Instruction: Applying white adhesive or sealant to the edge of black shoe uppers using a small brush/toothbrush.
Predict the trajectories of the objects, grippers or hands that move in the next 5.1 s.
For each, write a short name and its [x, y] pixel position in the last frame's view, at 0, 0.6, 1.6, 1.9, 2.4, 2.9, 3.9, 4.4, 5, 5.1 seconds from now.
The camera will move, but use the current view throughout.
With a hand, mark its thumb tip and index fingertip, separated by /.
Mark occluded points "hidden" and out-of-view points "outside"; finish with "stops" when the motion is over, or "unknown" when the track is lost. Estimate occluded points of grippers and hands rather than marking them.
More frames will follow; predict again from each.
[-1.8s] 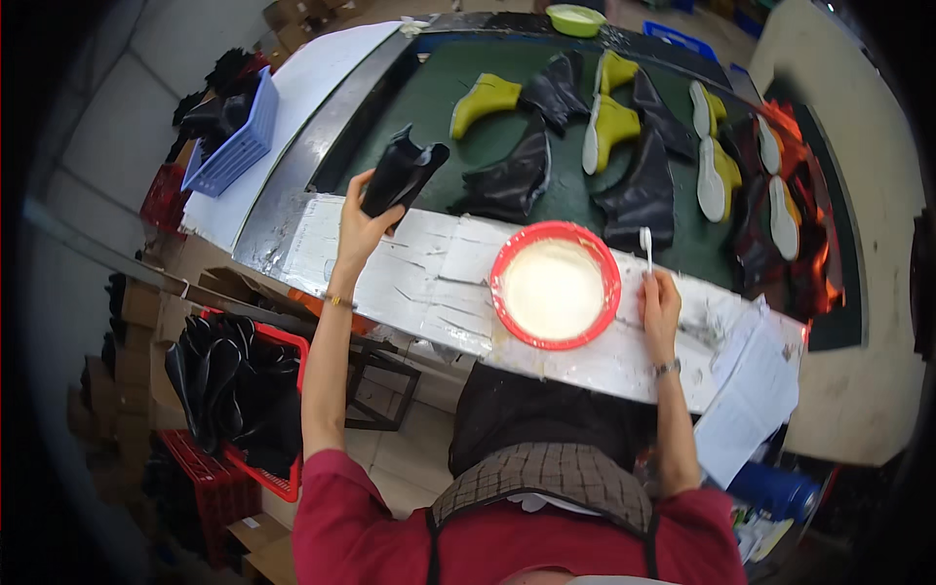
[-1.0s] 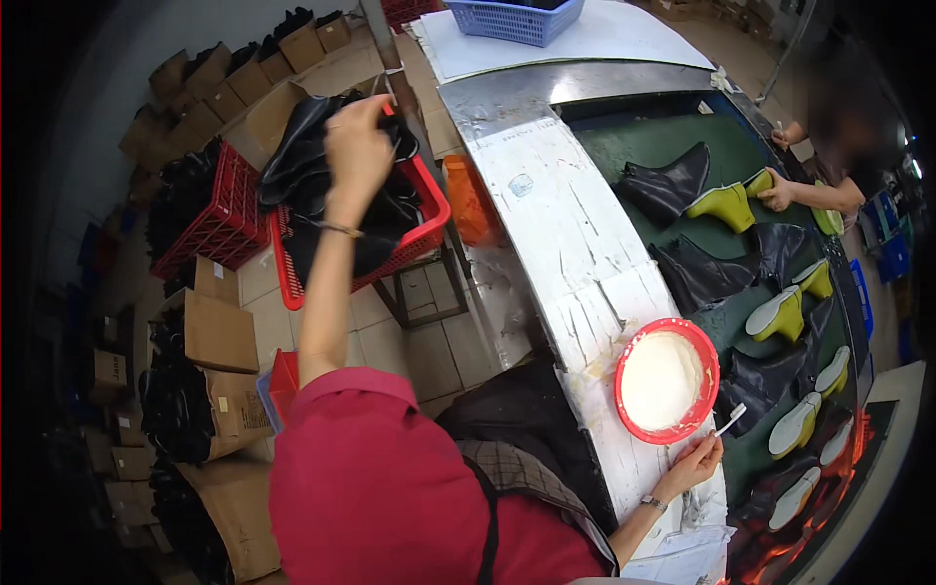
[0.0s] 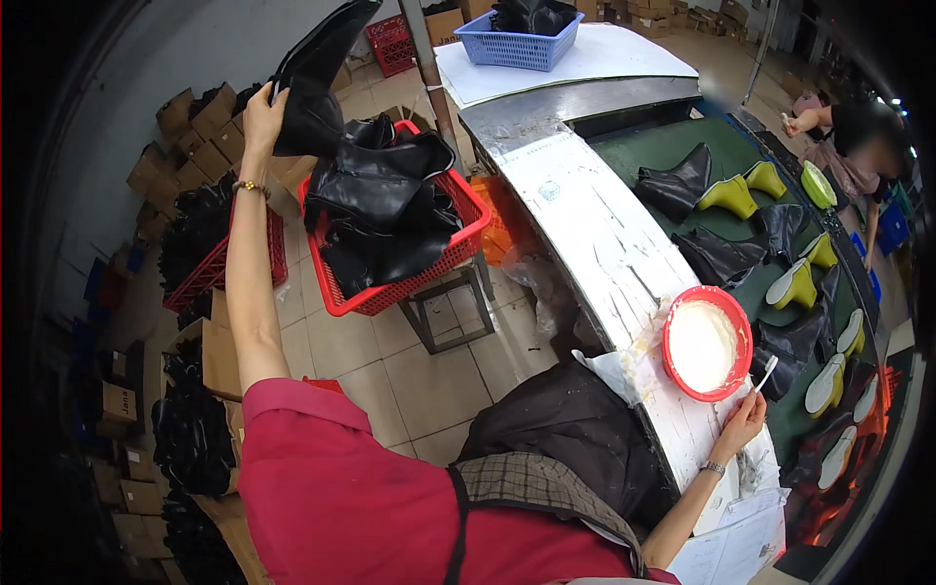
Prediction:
white toothbrush: [763, 379] [730, 375] [729, 336] [713, 346] hidden hidden [719, 375] [738, 368] [741, 357] [730, 359]
black shoe upper: [313, 85] [620, 227] [647, 319] [664, 286] hidden hidden [668, 210] [709, 296] [736, 272] [738, 262]
left hand: [284, 87]/[277, 83] [575, 226]/[585, 207] [663, 295]/[672, 280] [668, 261]/[674, 237] [746, 285]/[761, 260] [745, 309]/[766, 286] [615, 248]/[641, 222] [658, 312]/[685, 294] [692, 298]/[716, 262] [694, 290]/[719, 255]
right hand: [754, 393]/[750, 390] [739, 396]/[743, 388] [739, 363]/[746, 352] [724, 368]/[731, 360] [714, 370]/[705, 383] [719, 368]/[713, 374] [726, 391]/[730, 388] [745, 389]/[748, 384] [745, 379]/[757, 371] [736, 383]/[749, 374]

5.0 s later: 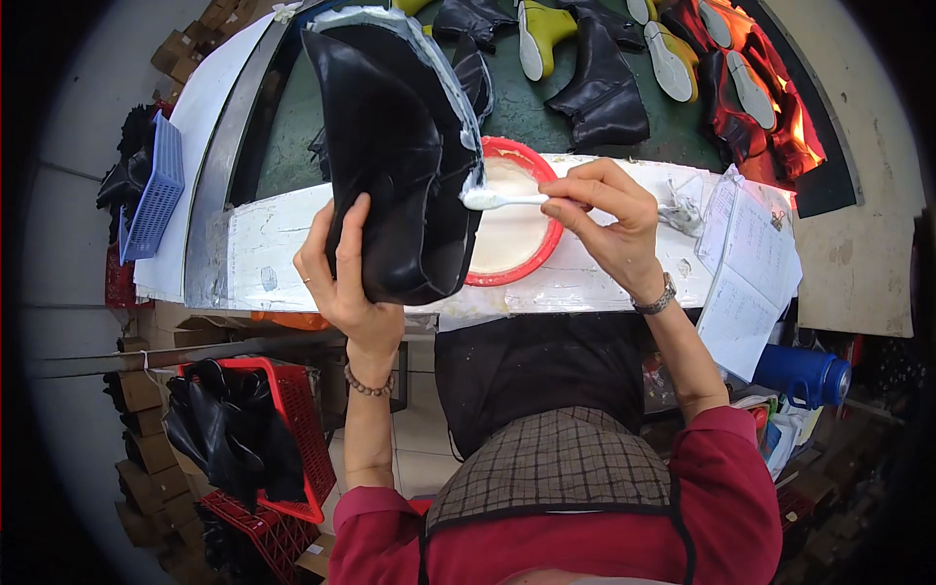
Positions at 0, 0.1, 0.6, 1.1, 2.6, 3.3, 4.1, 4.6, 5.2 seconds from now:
white toothbrush: [515, 199] [506, 220] [524, 195] [537, 192] [519, 210] [546, 185] [514, 237] [520, 228] [429, 231]
black shoe upper: [398, 161] [386, 152] [280, 191] [292, 236] [437, 282] [395, 263] [434, 299] [464, 288] [497, 303]
left hand: [400, 238]/[362, 200] [393, 229]/[355, 192] [291, 271]/[272, 250] [298, 304]/[296, 296] [375, 330]/[389, 294] [353, 323]/[361, 306] [367, 334]/[371, 294] [392, 328]/[404, 281] [419, 341]/[437, 315]
right hand: [548, 206]/[547, 187] [543, 223]/[542, 204] [550, 199]/[556, 196] [566, 198]/[568, 192] [547, 203]/[542, 184] [572, 185]/[577, 177] [545, 228]/[537, 201] [555, 221]/[552, 201] [475, 213]/[466, 191]

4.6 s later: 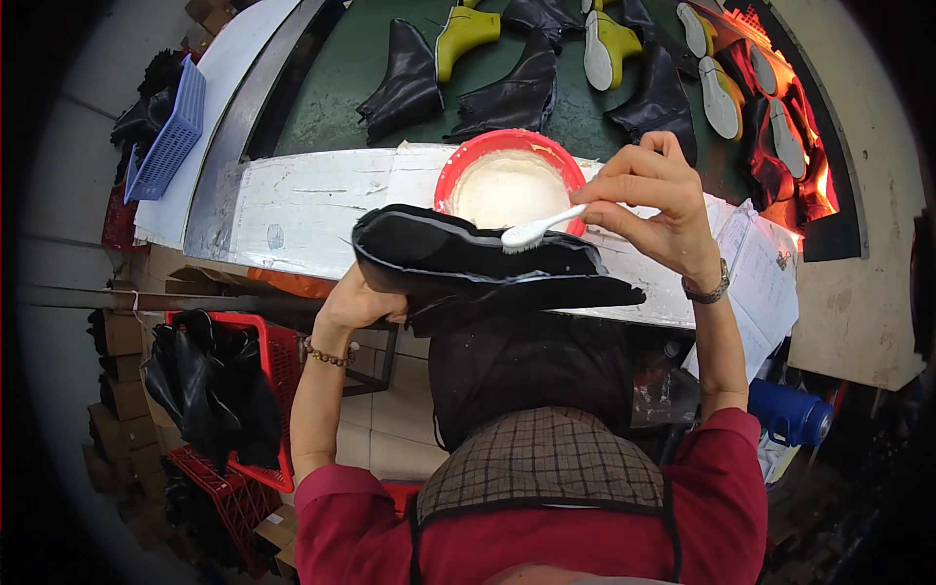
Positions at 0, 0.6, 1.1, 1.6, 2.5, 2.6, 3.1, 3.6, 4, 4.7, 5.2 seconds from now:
white toothbrush: [553, 221] [465, 207] [586, 174] [618, 154] [623, 141] [624, 140] [624, 121] [484, 154] [564, 186] [579, 168] [555, 172]
black shoe upper: [475, 275] [507, 294] [433, 234] [356, 47] [430, 1] [430, 1] [430, 1] [430, 1] [430, 1] hidden hidden
black shoe upper: hidden hidden hidden hidden hidden [180, 367] [182, 363] [422, 313] [427, 311] [459, 291] [478, 289]
left hand: [399, 303]/[419, 258] [425, 320]/[447, 296] [364, 313]/[391, 282] [352, 92]/[376, 75] [203, 250]/[192, 221] [172, 340]/[158, 326] [158, 376]/[167, 378] [354, 332]/[403, 294] [429, 300]/[428, 270] [454, 266]/[448, 256] [479, 259]/[473, 241]
right hand: [587, 219]/[587, 200] [514, 197]/[510, 174] [597, 173]/[596, 154] [621, 178]/[613, 178] [628, 167]/[618, 167] [627, 164]/[617, 165] [630, 156]/[621, 140] [469, 227]/[483, 209] [574, 192]/[579, 181] [575, 195]/[573, 182] [516, 231]/[518, 219]

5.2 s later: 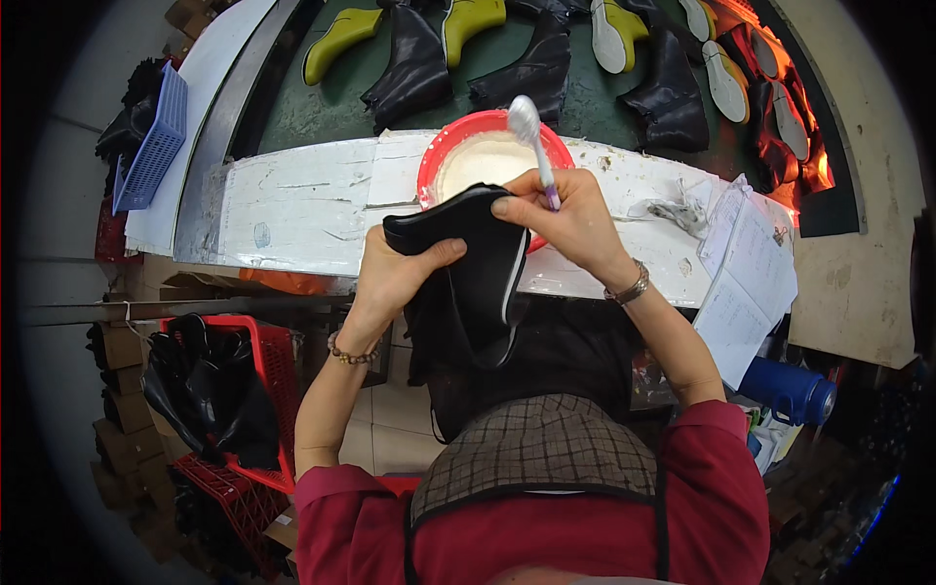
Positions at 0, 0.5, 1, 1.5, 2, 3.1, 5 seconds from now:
white toothbrush: [538, 151] [551, 142] [460, 224] [430, 294] [431, 265] [496, 246] [486, 214]
black shoe upper: [465, 275] [434, 264] [456, 280] [441, 271] [456, 291] [405, 299] [417, 321]
left hand: [465, 245]/[458, 227] [426, 240]/[416, 211] [440, 255]/[426, 235] [433, 253]/[425, 235] [444, 268]/[435, 244] [387, 259]/[378, 235] [421, 294]/[416, 253]
right hand: [501, 213]/[503, 201] [515, 201]/[508, 200] [482, 213]/[481, 186] [470, 259]/[463, 245] [487, 260]/[478, 236] [531, 237]/[524, 220] [522, 206]/[511, 189]

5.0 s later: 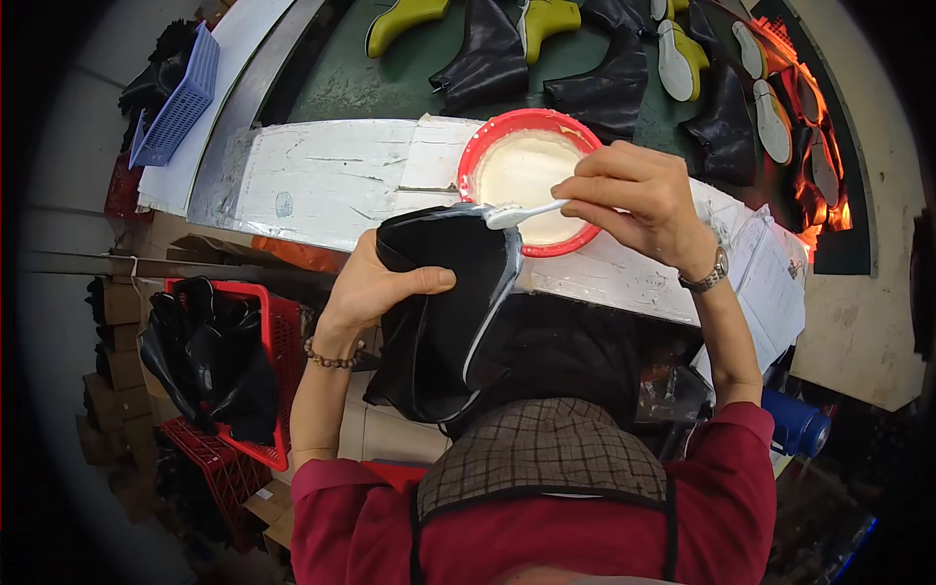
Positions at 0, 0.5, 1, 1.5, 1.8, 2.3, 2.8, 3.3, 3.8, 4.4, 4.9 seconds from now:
white toothbrush: [534, 211] [588, 189] [522, 210] [515, 232] [572, 183] [604, 188] [589, 183] [572, 125] [532, 229] [576, 174] [582, 193]
black shoe upper: [446, 310] [435, 283] [470, 319] [408, 244] [373, 181] [366, 185] [381, 174] [468, 193] [434, 132] [401, 213] [415, 225]
left hand: [455, 283]/[452, 241] [432, 241]/[425, 216] [488, 277]/[486, 237] [390, 199]/[380, 172] [368, 137]/[348, 122] [368, 272]/[332, 181] [354, 268]/[341, 188] [430, 277]/[399, 213] [419, 219]/[376, 152] [350, 282]/[364, 259] [334, 301]/[372, 246]
right hand: [570, 208]/[562, 189] [610, 190]/[616, 188] [565, 199]/[558, 184] [550, 228]/[546, 209] [588, 191]/[587, 181] [624, 191]/[626, 184] [605, 201]/[606, 187] [592, 150]/[597, 135] [565, 235]/[566, 217] [598, 176]/[601, 167] [601, 193]/[600, 178]

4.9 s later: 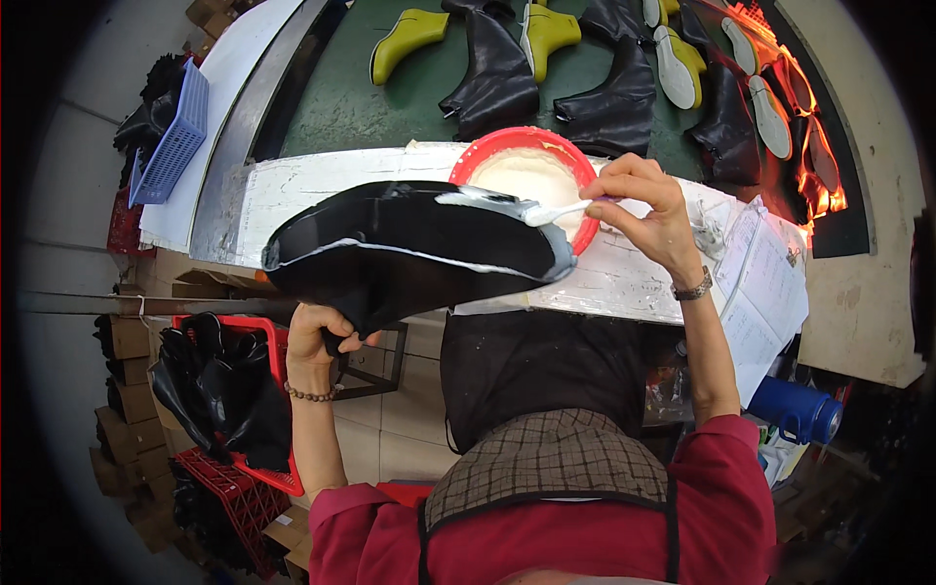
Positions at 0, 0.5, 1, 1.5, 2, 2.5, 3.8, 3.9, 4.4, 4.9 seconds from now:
white toothbrush: [567, 209] [489, 197] [497, 193] [608, 158] [637, 147] [632, 144] [584, 202] [580, 214] [599, 199] [550, 204]
black shoe upper: [409, 253] [489, 284] [517, 297] [419, 216] [355, 57] [366, 90] stops
black shoe upper: hidden hidden hidden hidden hidden hidden [353, 220] [354, 215] [409, 276] [445, 293]
left hand: [337, 332]/[369, 277] [397, 335]/[430, 296] [420, 337]/[459, 316] [366, 296]/[384, 267] [335, 100]/[327, 80] [208, 295]/[197, 277] [392, 214]/[330, 178] [392, 205]/[330, 170] [412, 234]/[413, 225] [445, 245]/[442, 233]
right hand: [586, 207]/[584, 193] [538, 189]/[530, 175] [539, 186]/[529, 166] [619, 175]/[615, 164] [643, 176]/[640, 170] [642, 171]/[638, 165] [605, 203]/[607, 203] [595, 217]/[597, 213] [622, 215]/[623, 206] [582, 213]/[580, 193]

